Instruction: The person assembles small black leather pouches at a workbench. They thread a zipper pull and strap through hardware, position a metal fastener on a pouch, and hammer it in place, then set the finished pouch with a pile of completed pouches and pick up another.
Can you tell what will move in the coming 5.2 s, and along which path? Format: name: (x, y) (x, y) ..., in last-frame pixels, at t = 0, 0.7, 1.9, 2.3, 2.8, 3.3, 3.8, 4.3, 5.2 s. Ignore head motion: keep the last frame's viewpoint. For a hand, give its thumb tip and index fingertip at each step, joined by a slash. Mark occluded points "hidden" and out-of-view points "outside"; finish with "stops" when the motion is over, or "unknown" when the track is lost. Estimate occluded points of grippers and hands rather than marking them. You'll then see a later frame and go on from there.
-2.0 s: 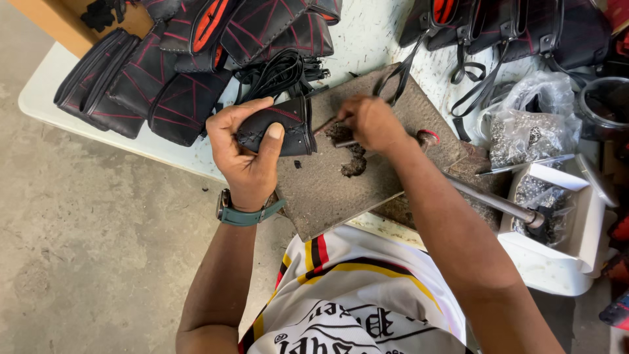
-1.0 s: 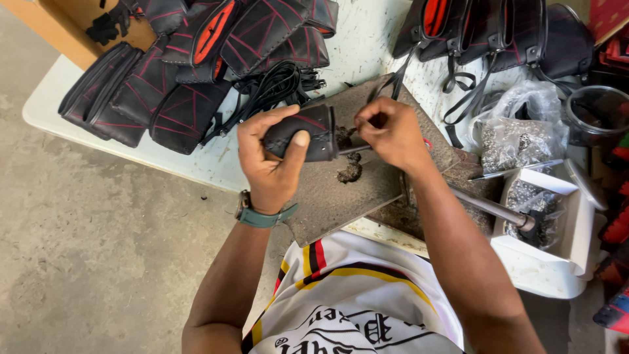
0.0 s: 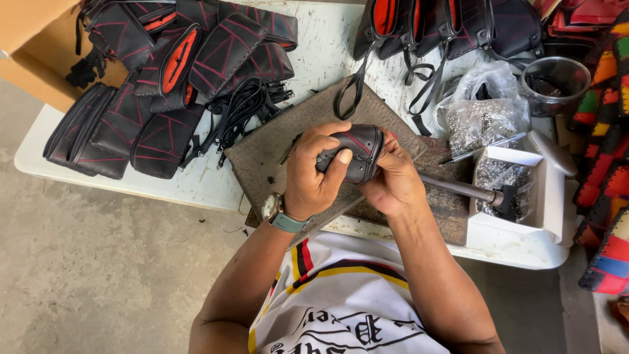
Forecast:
black leather pouch with red line pattern: (354, 152) (365, 153) (354, 98) (343, 92) (331, 88) (351, 95) (330, 78) (303, 96) (303, 96)
black wrist strap with metal ring: hidden hidden hidden hidden hidden hidden hidden (223, 96) (311, 128)
left hand: (348, 152)/(333, 139) (357, 156)/(348, 144) (224, 123)/(214, 117) (229, 136)/(221, 138) (310, 104)/(309, 89) (245, 114)/(231, 108) (245, 122)/(239, 113) (217, 79)/(214, 77) (260, 88)/(266, 92)
right hand: (371, 148)/(368, 134) (388, 144)/(399, 143) (373, 106)/(384, 92) (370, 119)/(372, 106) (365, 110)/(367, 89) (385, 121)/(377, 93) (357, 93)/(355, 70) (347, 99)/(352, 84) (358, 154)/(352, 144)

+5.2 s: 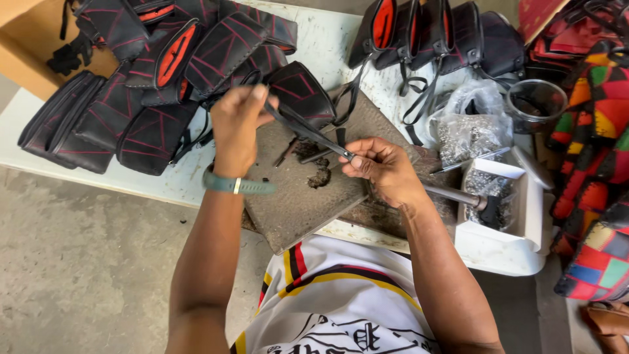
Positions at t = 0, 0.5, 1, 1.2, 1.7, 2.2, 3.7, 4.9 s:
black wrist strap with metal ring: (310, 131) (293, 199) (290, 211) (302, 208) (343, 209) (357, 203) (362, 203) (356, 221)
small black leather tab: (341, 137) (341, 137) (338, 136) (348, 138) (384, 146) (376, 156) hidden (489, 198)
left hand: (262, 88)/(266, 93) (310, 154)/(313, 137) (307, 162)/(310, 156) (314, 160)/(316, 154) (352, 157)/(357, 151) (357, 171)/(358, 157) (361, 175)/(365, 162) (359, 199)/(362, 183)
right hand: (354, 160)/(349, 150) (377, 148)/(375, 140) (345, 140)/(353, 132) (355, 125)/(348, 119) (389, 151)/(383, 145) (379, 162)/(374, 149) outside (484, 205)/(487, 193)

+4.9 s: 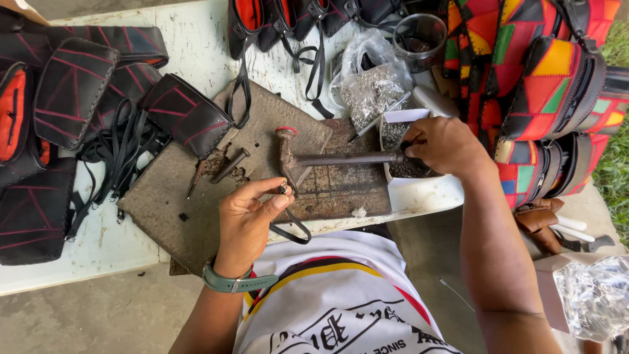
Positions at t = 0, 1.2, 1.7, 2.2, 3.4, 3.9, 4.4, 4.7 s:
black wrist strap with metal ring: (290, 221) (252, 271) (234, 251) (202, 237) (57, 239) (43, 244) (102, 273) (102, 257)
small black leather tab: hidden hidden hidden hidden hidden hidden (260, 114) (383, 95)
left hand: (285, 199)/(283, 181) (265, 232)/(267, 215) (202, 228)/(198, 213) (148, 242)/(136, 233) outside outside (64, 242)/(56, 237) (72, 227)/(56, 222)
right hand: (408, 154)/(407, 140) (210, 158)/(203, 146) (191, 183)/(146, 159) (176, 141)/(157, 137) (115, 204)/(107, 203) (98, 228)/(74, 227) (256, 129)/(251, 115) (384, 102)/(387, 90)

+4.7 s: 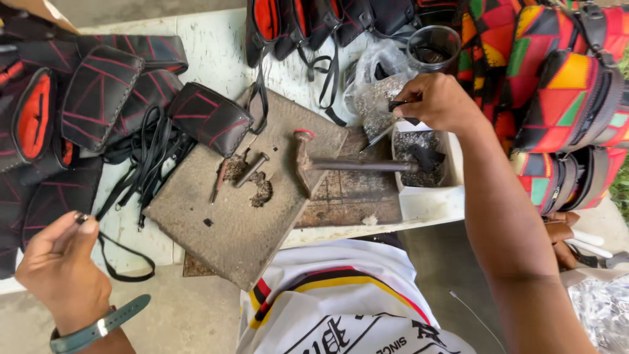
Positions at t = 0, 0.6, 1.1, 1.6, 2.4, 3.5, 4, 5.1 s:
black wrist strap with metal ring: (120, 256) (210, 214) (320, 196) (314, 214) (322, 216) (312, 228) (307, 234) (321, 232)
small black leather tab: (396, 104) (422, 86) (328, 132) (327, 170) (335, 161) (338, 197) (327, 199) (348, 192)
small black leather tab: (411, 119) (387, 113) stops
left hand: (92, 226)/(79, 220) (207, 178)/(196, 162) (323, 160)/(318, 144) (317, 174)/(315, 156) (321, 185)/(323, 168) (328, 210)/(327, 197) (317, 214)/(319, 199) (322, 207)/(326, 187)
right hand: (397, 111)/(401, 100) (422, 84)/(420, 73) (329, 138)/(339, 127) (336, 176)/(337, 172) (343, 165)/(342, 158) (340, 205)/(347, 203) (331, 207)/(338, 200) (335, 200)/(344, 189)

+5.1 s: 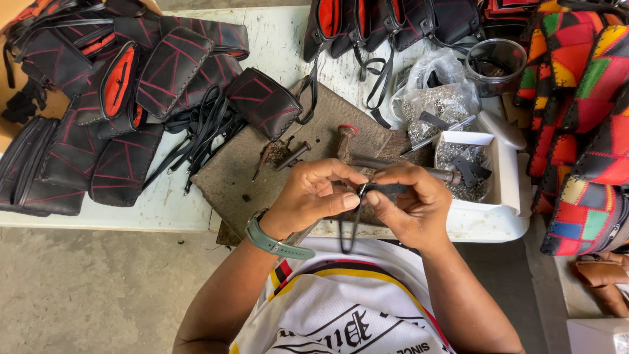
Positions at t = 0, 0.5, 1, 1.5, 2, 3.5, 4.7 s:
black leather pouch with red line pattern: (263, 102) (263, 102) (263, 102) (263, 102) (263, 102) (263, 102) (327, 100)
black wrist strap with metal ring: (350, 224) (347, 241) (354, 189) (367, 209) (346, 222) (346, 223) (350, 206)
small black leather tab: (383, 190) (369, 207) (366, 186) (369, 189) (364, 194) (347, 191) (370, 160)
left hand: (355, 199)/(362, 181) (354, 221)/(357, 202) (350, 194)/(351, 174) (359, 200)/(362, 179) (356, 205)/(361, 186) (346, 200)/(345, 184) (320, 101)/(301, 116)
right hand: (369, 195)/(380, 186) (368, 215)/(378, 208) (365, 195)/(366, 185) (369, 201)/(375, 187) (371, 205)/(378, 193) (355, 200)/(357, 189) (375, 161)/(373, 151)

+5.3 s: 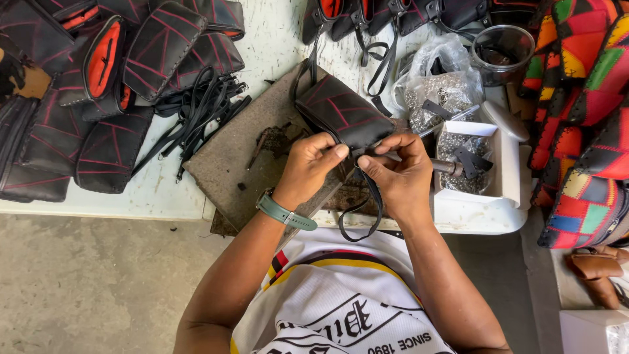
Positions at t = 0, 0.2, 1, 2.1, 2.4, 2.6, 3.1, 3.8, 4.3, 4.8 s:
black leather pouch with red line pattern: (344, 114) (342, 119) (337, 119) (329, 124) (327, 132) (320, 128) (316, 130) (317, 132) (317, 134) (310, 132)
black wrist strap with metal ring: (364, 205) (368, 208) (336, 193) (360, 210) (362, 206) (362, 209) (350, 211) stops
small black leather tab: (358, 155) (360, 161) (326, 152) (351, 163) (362, 155) (346, 160) (339, 167) stops
left hand: (346, 149)/(343, 160) (351, 157)/(349, 164) (320, 139)/(325, 137) (344, 157)/(336, 168) (338, 150)/(327, 165) (336, 154)/(335, 165) (332, 156)/(329, 168) (330, 161)/(326, 172) (333, 170)/(331, 169) (334, 172)/(327, 172)
right hand: (364, 161)/(384, 147) (365, 162)/(388, 153) (470, 160)/(472, 156) (361, 161)/(368, 159) (371, 151)/(383, 149) (355, 157)/(365, 155) (347, 163)/(356, 162) (346, 162)/(354, 162) stops

